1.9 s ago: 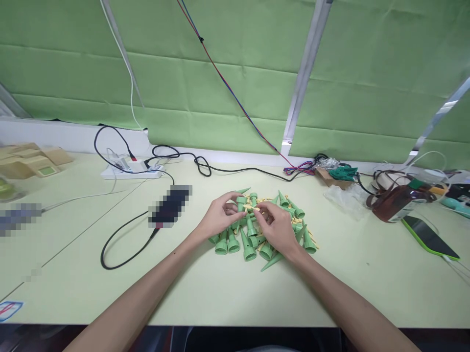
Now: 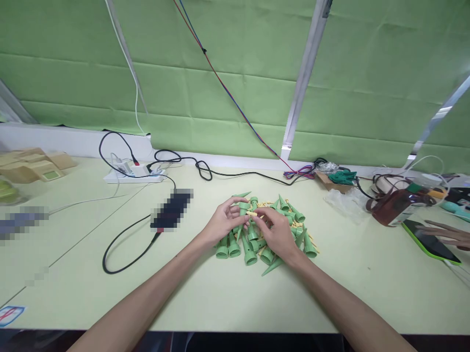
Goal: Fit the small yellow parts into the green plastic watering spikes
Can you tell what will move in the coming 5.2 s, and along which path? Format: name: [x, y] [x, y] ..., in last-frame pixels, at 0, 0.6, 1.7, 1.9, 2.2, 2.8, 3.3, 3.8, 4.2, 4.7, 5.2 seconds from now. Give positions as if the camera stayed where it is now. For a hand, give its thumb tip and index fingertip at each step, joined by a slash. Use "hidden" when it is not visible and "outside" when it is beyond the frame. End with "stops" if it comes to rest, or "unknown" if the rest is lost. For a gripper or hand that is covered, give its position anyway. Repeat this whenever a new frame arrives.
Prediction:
right hand: [255, 216]/[252, 214] [256, 216]/[252, 216] [254, 217]/[254, 215] [254, 217]/[254, 217] [256, 215]/[256, 224] [253, 218]/[253, 217] [256, 215]/[258, 227] [255, 216]/[254, 218] [256, 216]/[255, 224] [258, 213]/[261, 229] [255, 218]/[253, 216]

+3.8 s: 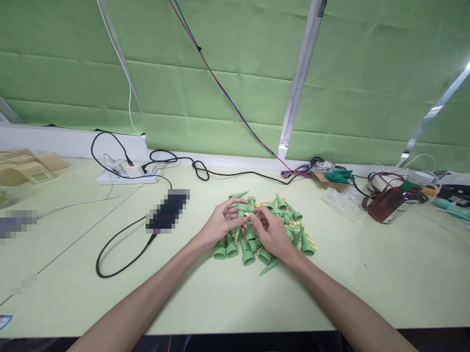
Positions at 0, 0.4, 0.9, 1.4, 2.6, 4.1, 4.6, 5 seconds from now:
right hand: [252, 216]/[251, 218] [253, 215]/[253, 224] [255, 213]/[259, 229] [252, 218]/[250, 216] [255, 214]/[257, 227] [253, 216]/[255, 223] [254, 215]/[255, 224] [254, 215]/[257, 226]

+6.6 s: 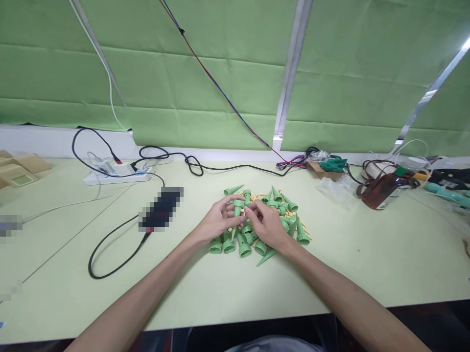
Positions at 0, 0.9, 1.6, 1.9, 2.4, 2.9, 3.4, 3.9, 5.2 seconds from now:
small yellow valve: [243, 212] [244, 212] [243, 212] [243, 212] [244, 213] [245, 213] [245, 213] [245, 214] [233, 205]
left hand: [248, 218]/[246, 202] [248, 218]/[246, 202] [248, 219]/[246, 202] [249, 219]/[246, 203] [250, 219]/[247, 204] [250, 219]/[247, 204] [249, 219]/[247, 204] [250, 219]/[247, 204] [231, 206]/[240, 193]
right hand: [246, 210]/[249, 216] [247, 209]/[251, 218] [246, 211]/[250, 219] [247, 210]/[251, 219] [248, 209]/[252, 220] [249, 209]/[255, 222] [249, 209]/[256, 221] [249, 209]/[254, 222] [254, 203]/[252, 219]

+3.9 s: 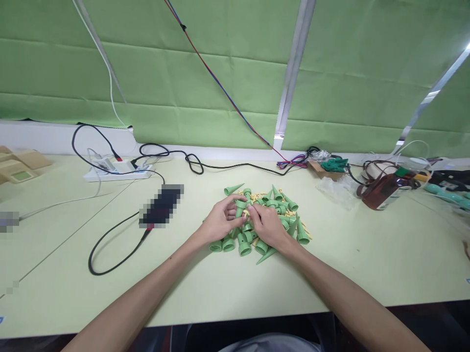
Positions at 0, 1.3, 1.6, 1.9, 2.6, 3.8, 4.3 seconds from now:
green plastic watering spike: [239, 212] [230, 212] stops
small yellow valve: [245, 213] [233, 204] stops
left hand: [250, 218]/[248, 203] [231, 205]/[241, 192] [230, 204]/[239, 194] [230, 205]/[238, 196] [229, 204]/[237, 196] [234, 200]/[240, 196] [235, 200]/[240, 196]

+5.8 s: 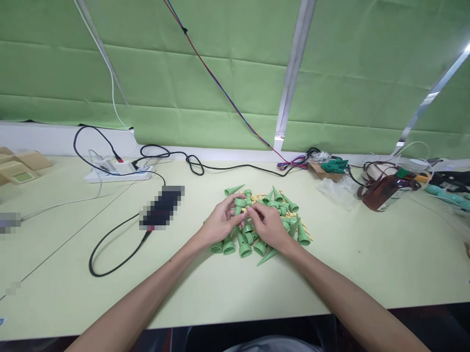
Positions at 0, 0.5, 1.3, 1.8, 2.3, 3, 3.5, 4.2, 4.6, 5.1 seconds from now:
green plastic watering spike: [238, 211] [238, 208] [242, 220] [244, 213] [265, 186] [260, 180] [256, 186] [246, 186] hidden hidden
small yellow valve: [244, 210] [246, 209] [250, 216] [251, 217] [271, 190] [259, 185] hidden hidden hidden hidden
left hand: [250, 214]/[250, 199] [249, 214]/[248, 194] [250, 215]/[253, 201] [248, 213]/[250, 197] [232, 198]/[234, 198] [231, 204]/[234, 206] [232, 204]/[235, 207] [226, 202]/[229, 206] stops
right hand: [249, 208]/[249, 220] [250, 206]/[249, 216] [257, 197]/[249, 206] [249, 205]/[245, 202] [268, 182]/[268, 176] [259, 179]/[266, 179] [259, 187]/[261, 185] [247, 184]/[243, 182] [237, 194]/[230, 193] [239, 187]/[237, 186]

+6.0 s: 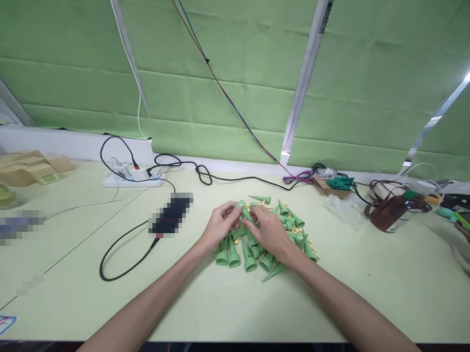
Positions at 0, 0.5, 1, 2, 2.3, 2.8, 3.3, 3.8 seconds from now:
green plastic watering spike: [245, 212] [248, 217] [232, 212] [232, 216] stops
left hand: [242, 206]/[244, 211] [245, 209]/[242, 213] [230, 197]/[224, 203] [234, 199]/[227, 207] [234, 200]/[226, 208] [235, 200]/[226, 209] stops
right hand: [245, 219]/[250, 220] [246, 226]/[248, 229] [250, 220]/[248, 221] [240, 238]/[236, 230] [242, 235]/[238, 224] [240, 238]/[241, 237] [238, 241]/[240, 237] [240, 242]/[240, 240]

